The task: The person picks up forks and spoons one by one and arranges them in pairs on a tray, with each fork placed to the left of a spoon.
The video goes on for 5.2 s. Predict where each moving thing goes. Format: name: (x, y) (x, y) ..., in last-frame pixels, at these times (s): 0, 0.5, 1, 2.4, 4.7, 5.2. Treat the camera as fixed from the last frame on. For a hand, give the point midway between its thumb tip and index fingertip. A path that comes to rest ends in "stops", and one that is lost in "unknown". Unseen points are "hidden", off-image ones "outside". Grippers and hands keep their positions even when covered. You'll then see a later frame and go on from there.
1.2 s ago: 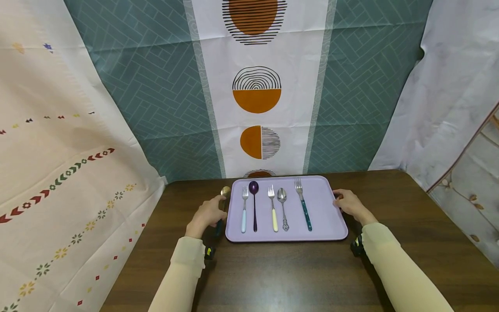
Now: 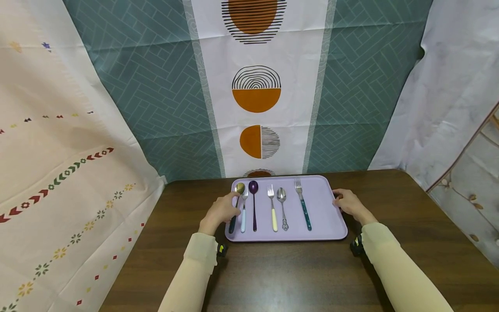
gold spoon with dark green handle: (235, 208) (245, 206) (260, 205) (301, 203) hidden (315, 207)
left hand: (236, 204) (246, 201) (262, 198) (300, 201) unknown

